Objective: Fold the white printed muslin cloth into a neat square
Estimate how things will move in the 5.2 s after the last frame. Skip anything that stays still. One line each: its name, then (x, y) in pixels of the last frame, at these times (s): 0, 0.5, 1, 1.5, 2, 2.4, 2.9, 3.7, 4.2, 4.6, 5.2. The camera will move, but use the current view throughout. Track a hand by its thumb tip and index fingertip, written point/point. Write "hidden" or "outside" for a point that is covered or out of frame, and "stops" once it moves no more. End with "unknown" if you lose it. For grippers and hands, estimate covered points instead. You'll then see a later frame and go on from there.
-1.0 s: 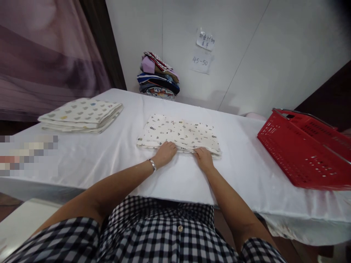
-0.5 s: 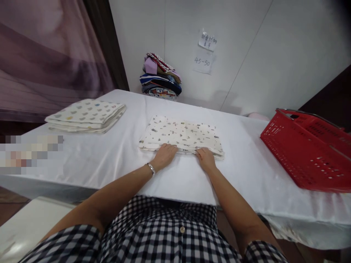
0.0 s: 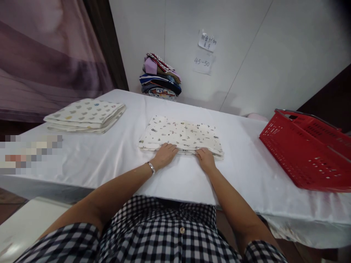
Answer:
left hand: (173, 151)/(176, 152) (174, 151)/(175, 153) (174, 151)/(176, 153) (172, 150)/(175, 152) (173, 150)/(175, 153) (175, 151)/(178, 152) (179, 153)/(184, 152) (167, 152)/(172, 151) (164, 150)/(169, 149) (163, 149)/(167, 146) (153, 148)/(158, 148)
right hand: (196, 153)/(195, 153) (196, 154)/(195, 153) (196, 154)/(195, 153) (196, 154)/(195, 154) (196, 155)/(194, 154) (196, 154)/(194, 154) (196, 155)/(194, 155) (188, 154)/(185, 153) (189, 154)/(185, 153) (178, 152)/(175, 148) (175, 152)/(172, 151)

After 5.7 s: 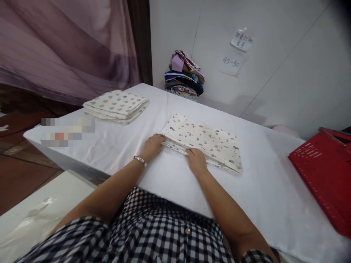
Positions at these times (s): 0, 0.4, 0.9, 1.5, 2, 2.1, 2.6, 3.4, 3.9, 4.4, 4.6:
left hand: (159, 145)/(166, 143) (174, 153)/(178, 150) (174, 149)/(177, 150) (172, 150)/(174, 150) (169, 147)/(174, 146) (169, 147)/(173, 147) (161, 146)/(169, 144) stops
right hand: (190, 156)/(186, 152) (187, 156)/(185, 152) (189, 155)/(186, 154) (187, 157)/(184, 156) (189, 156)/(184, 154) (188, 156)/(184, 155) (190, 157)/(184, 155) (178, 150)/(178, 154) (174, 145)/(172, 146) (171, 141)/(169, 140) (171, 142)/(169, 141)

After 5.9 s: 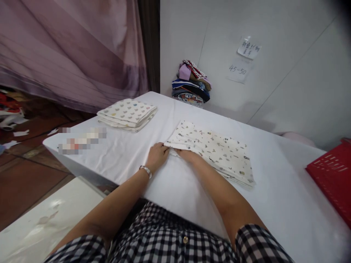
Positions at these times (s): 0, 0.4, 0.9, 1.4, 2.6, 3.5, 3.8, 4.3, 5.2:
white printed muslin cloth: (211, 149) (209, 148) (207, 146) (206, 147) (205, 146) (204, 145) (206, 147) stops
left hand: (169, 149)/(170, 149) (170, 147)/(168, 147) (175, 144)/(168, 144) (168, 145)/(166, 144) (169, 141)/(163, 141) unknown
right hand: (174, 148)/(174, 141) (195, 169)/(194, 159) (249, 189)/(246, 180) (258, 184)/(255, 179) (251, 180)/(251, 175) (247, 182)/(252, 186) (251, 183)/(253, 186) (224, 172)/(220, 169) (224, 173)/(219, 170)

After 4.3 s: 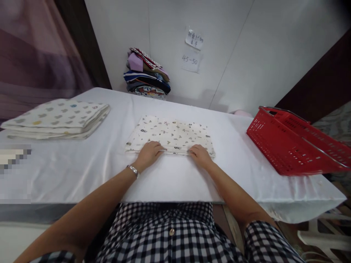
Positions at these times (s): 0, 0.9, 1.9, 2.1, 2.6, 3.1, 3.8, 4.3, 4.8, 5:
white printed muslin cloth: (171, 136) (172, 136) (175, 136) (176, 138) (175, 137) (177, 144) (171, 146) (168, 145) (169, 141) (169, 140)
left hand: (163, 151)/(164, 150) (164, 151)/(164, 152) (136, 149)/(146, 145) (135, 150)/(146, 145) (135, 146)/(144, 144) (120, 146)/(133, 135) (136, 112)/(138, 109) (140, 120)/(142, 117) (137, 134)/(127, 130) (135, 140)/(127, 136)
right hand: (191, 153)/(188, 152) (191, 154)/(188, 153) (213, 155)/(204, 150) (212, 155)/(204, 150) (210, 152)/(205, 150) (224, 153)/(219, 153) (217, 122)/(212, 122) (199, 124)/(198, 122) (207, 145)/(211, 139) (210, 151)/(214, 145)

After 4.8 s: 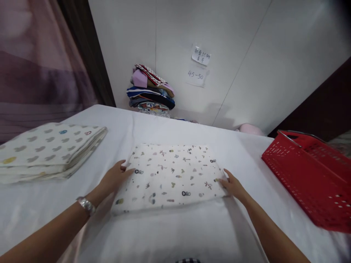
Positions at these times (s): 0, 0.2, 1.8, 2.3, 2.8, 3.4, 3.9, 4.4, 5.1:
white printed muslin cloth: (173, 175) (173, 174) (172, 172) (171, 175) (201, 176) (205, 174) (204, 172) (175, 154) (175, 166)
left hand: (134, 168)/(125, 160) (132, 177)/(123, 168) (139, 177)/(133, 180) (141, 183)/(137, 184) (193, 206)/(188, 206) (170, 151)/(168, 151) (164, 146)/(162, 146) (133, 163)/(132, 164) (148, 190)/(148, 184)
right hand: (219, 179)/(223, 169) (224, 189)/(227, 179) (198, 141)/(204, 138) (198, 182)/(198, 172) (225, 179)/(221, 175) (208, 221)/(204, 209) (218, 227)/(204, 213) (217, 172)/(207, 166) (197, 190)/(191, 187)

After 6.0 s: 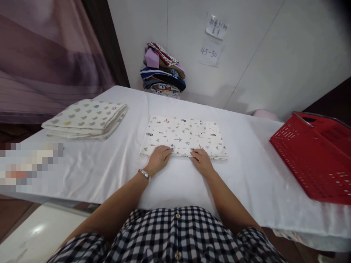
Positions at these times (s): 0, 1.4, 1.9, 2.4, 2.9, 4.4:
right hand: (192, 157)/(189, 154) (193, 154)/(189, 153) (192, 153)/(189, 152) (191, 155)/(188, 155) (212, 156)/(209, 154) (223, 156)/(226, 159)

